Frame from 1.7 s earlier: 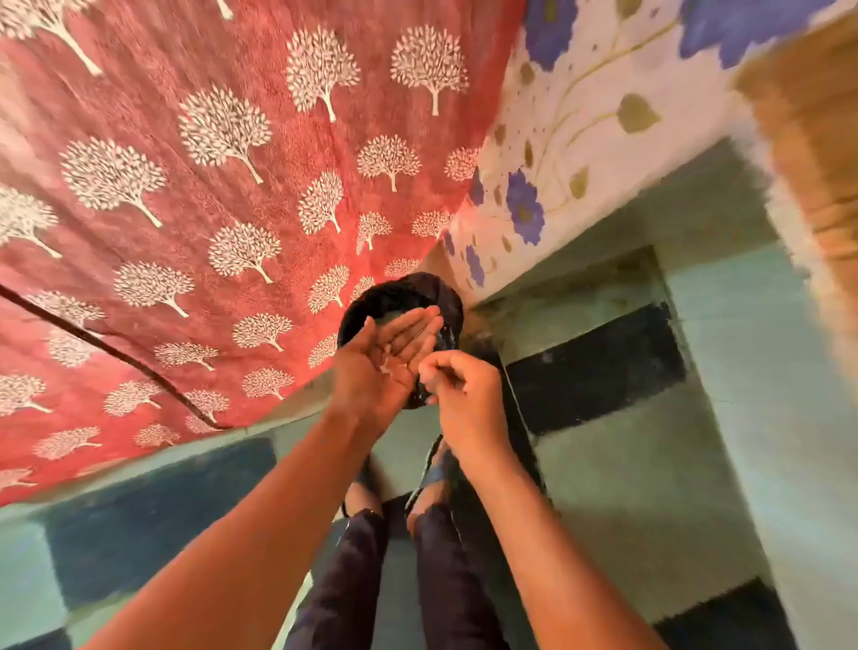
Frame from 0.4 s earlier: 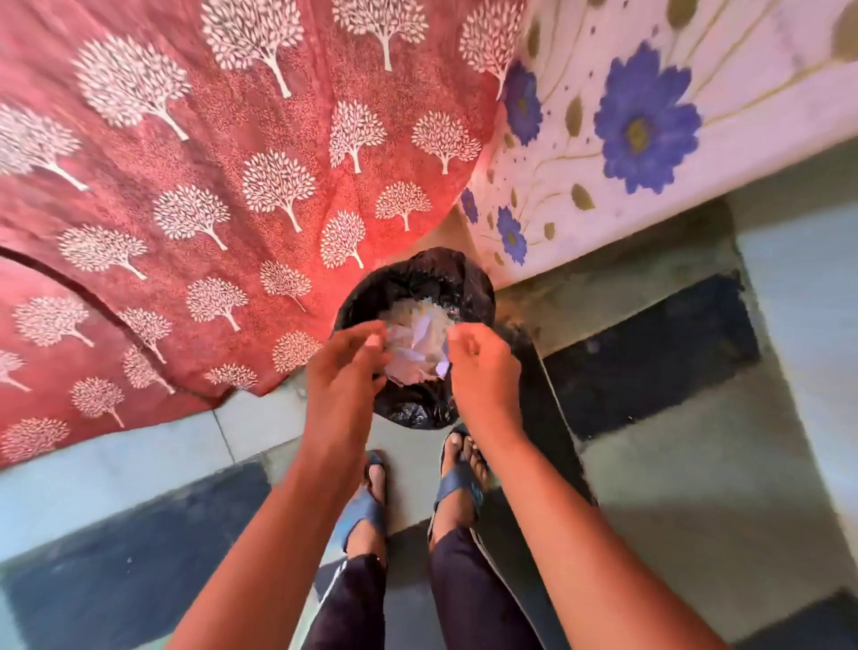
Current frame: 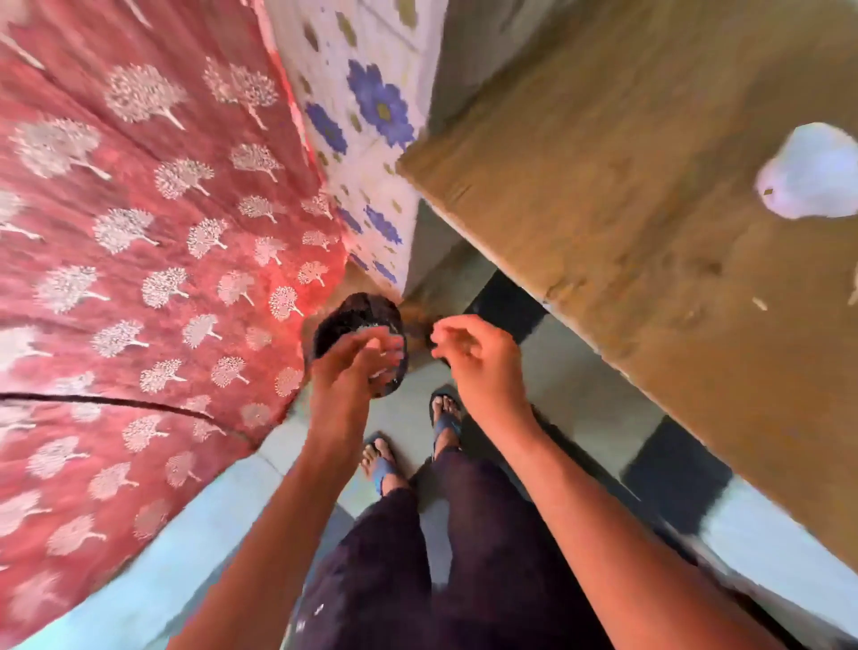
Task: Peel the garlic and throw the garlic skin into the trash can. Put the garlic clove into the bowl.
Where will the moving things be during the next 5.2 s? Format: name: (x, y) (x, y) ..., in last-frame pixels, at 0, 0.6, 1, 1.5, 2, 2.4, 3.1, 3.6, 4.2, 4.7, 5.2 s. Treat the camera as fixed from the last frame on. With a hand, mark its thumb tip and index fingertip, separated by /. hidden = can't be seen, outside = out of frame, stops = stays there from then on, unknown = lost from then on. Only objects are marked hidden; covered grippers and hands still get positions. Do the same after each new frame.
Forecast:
garlic bulb with stem: (854, 285) (854, 285) (854, 285) (854, 285) outside outside outside stops
small garlic clove: (760, 304) (760, 304) (809, 268) (836, 182) (806, 198) stops
left hand: (380, 345)/(391, 338) (759, 343)/(809, 322) (832, 261)/(820, 260) outside outside outside (846, 298)/(854, 270) (831, 339)/(832, 323) (834, 341)/outside (853, 335)/outside outside
right hand: (443, 337)/(434, 332) (810, 393)/(822, 377) (817, 374)/(822, 355) (811, 365)/(821, 343) outside outside outside outside outside outside outside

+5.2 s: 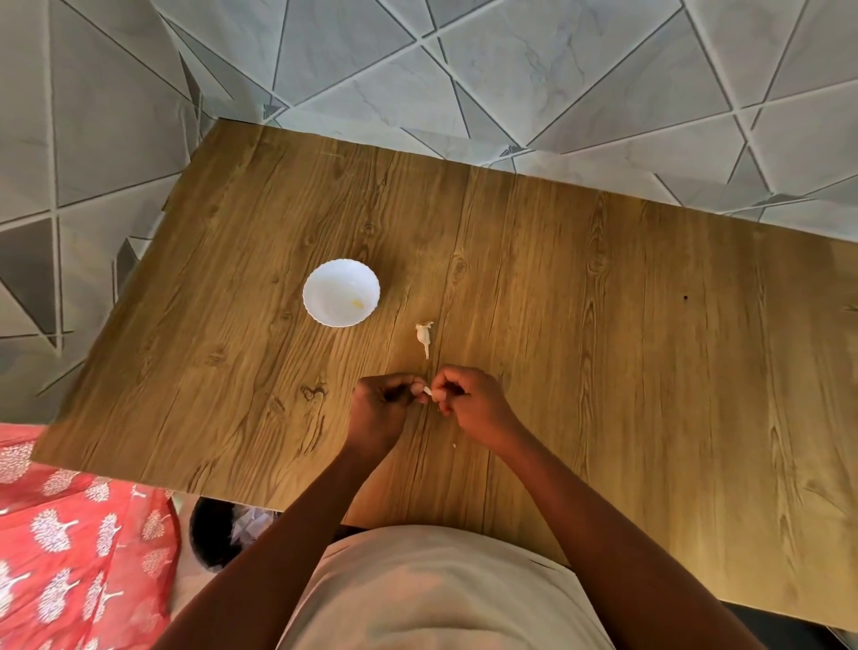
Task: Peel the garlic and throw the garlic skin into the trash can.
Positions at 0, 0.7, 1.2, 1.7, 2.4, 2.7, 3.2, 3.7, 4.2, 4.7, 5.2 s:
left hand: (416, 387)/(426, 387) (420, 394)/(424, 393) (414, 406)/(431, 409) (411, 397)/(430, 396) (412, 400)/(422, 393) (424, 401)/(429, 396) (430, 400)/(433, 402) (427, 404)/(433, 416) (422, 403)/(430, 400) (423, 402)/(435, 406) (422, 401)/(429, 409)
right hand: (441, 392)/(434, 399) (438, 408)/(429, 397) (452, 432)/(446, 420) (440, 405)/(435, 405) (433, 399)/(431, 404) (436, 400)/(434, 406) (445, 400)/(438, 404) (449, 416)/(437, 409) stops

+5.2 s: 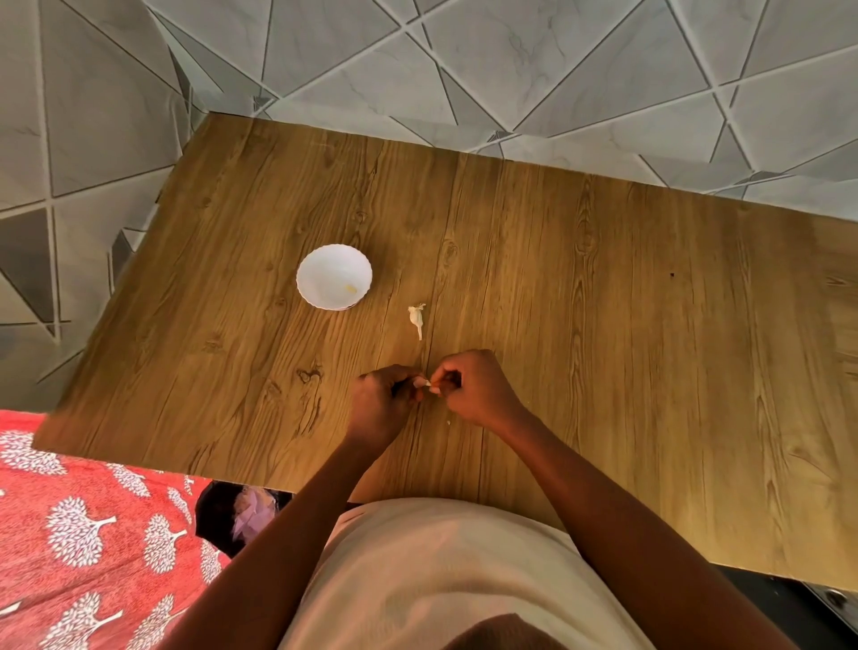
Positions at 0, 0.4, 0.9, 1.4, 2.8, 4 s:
small garlic clove: (428, 385) (428, 384) (426, 379) (427, 382) (424, 384) (356, 378)
left hand: (416, 380)/(423, 387) (419, 380)/(428, 384) (412, 377)/(421, 380) (419, 380)/(426, 375) (416, 383)/(423, 384) (352, 423)/(357, 411)
right hand: (438, 389)/(430, 383) (444, 388)/(441, 392) (441, 391)/(445, 391) (430, 384)/(427, 378) (434, 385)/(429, 385) (390, 373)/(390, 373)

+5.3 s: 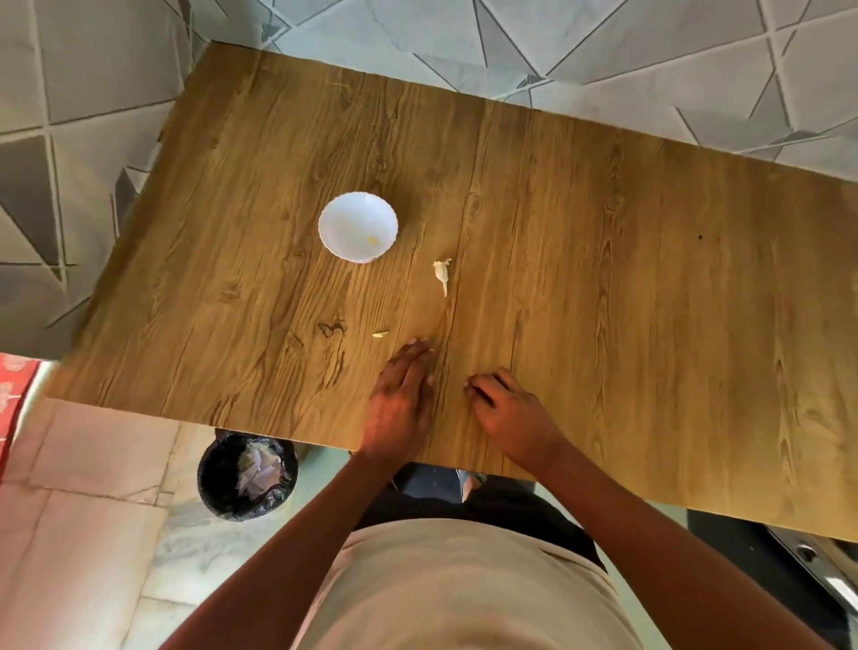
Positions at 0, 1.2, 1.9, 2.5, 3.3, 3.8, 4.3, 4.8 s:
garlic skin scraps: hidden (408, 428) (402, 429) (399, 438) (402, 440) (406, 435) (401, 438) (385, 461)
left hand: (427, 377)/(430, 352) (377, 385)/(414, 354) (373, 387)/(414, 358) (370, 393)/(413, 364) (371, 396)/(415, 367) (374, 394)/(418, 365) (368, 400)/(411, 368) (350, 421)/(389, 388)
right hand: (483, 409)/(473, 383) (490, 345)/(478, 340) (497, 362)/(483, 331) (468, 392)/(444, 366) (476, 380)/(467, 373) (465, 376)/(459, 375) (483, 374)/(473, 370) (468, 383)/(454, 377)

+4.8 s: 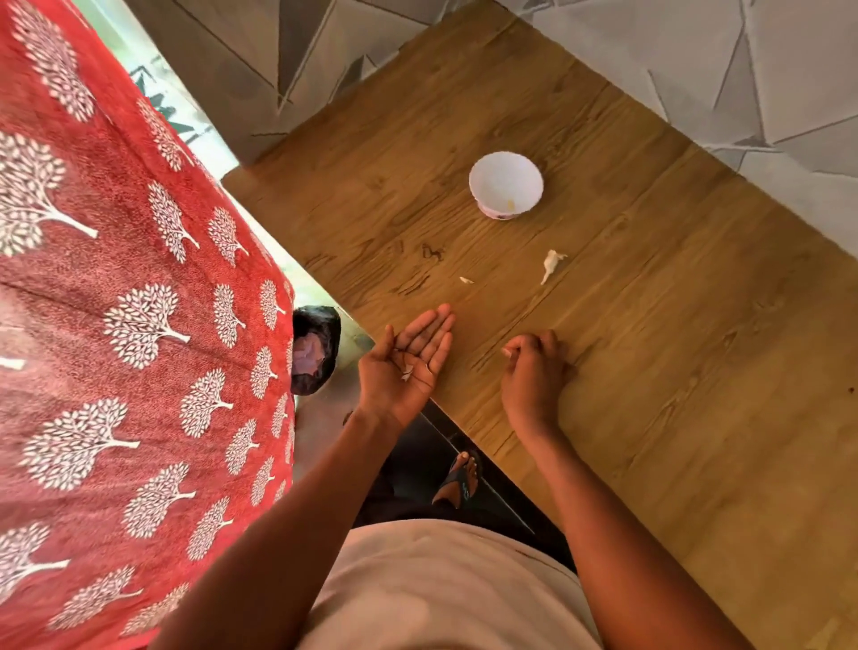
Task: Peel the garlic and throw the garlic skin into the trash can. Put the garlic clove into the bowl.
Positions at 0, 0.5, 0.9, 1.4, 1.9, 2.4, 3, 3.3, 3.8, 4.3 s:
garlic skin scraps: (406, 373) (242, 376) (236, 344) (276, 348) hidden hidden hidden hidden hidden hidden
left hand: (400, 325)/(447, 317) (242, 338)/(270, 322) (232, 319)/(252, 307) (271, 332)/(284, 323) (278, 335)/(291, 333) (276, 332)/(294, 329) (285, 335)/(294, 334) (262, 338)/(269, 335) (256, 326)/(270, 322) (433, 295)/(455, 281)
right hand: (512, 367)/(504, 353) (300, 330)/(287, 329) (283, 327)/(274, 326) (305, 340)/(306, 345) (287, 351)/(285, 350) (285, 345)/(284, 339) (294, 335)/(297, 340) (286, 329)/(284, 327) (292, 313)/(292, 307) (476, 330)/(476, 314)

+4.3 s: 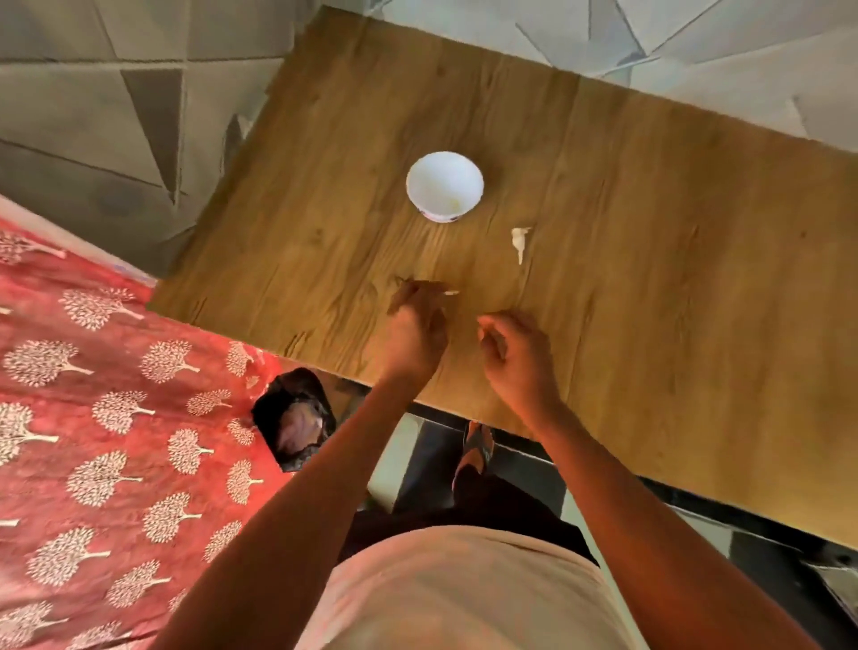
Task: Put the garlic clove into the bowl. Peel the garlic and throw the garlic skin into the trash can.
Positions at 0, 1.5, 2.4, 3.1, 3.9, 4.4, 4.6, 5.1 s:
small garlic clove: hidden hidden hidden hidden (504, 256) (503, 277) (504, 278) (486, 288)
left hand: (431, 321)/(446, 297) (507, 242)/(517, 224) (512, 242)/(516, 222) (523, 236)/(520, 224) (501, 254)/(502, 249) (500, 276)/(495, 267) (497, 276)/(493, 265) (470, 298)/(485, 279)
right hand: (488, 335)/(481, 320) (531, 237)/(532, 224) (525, 235)/(528, 229) (527, 240)/(534, 227) (516, 255)/(511, 238) (509, 283)/(508, 274) (505, 281)/(505, 275) (504, 300)/(505, 298)

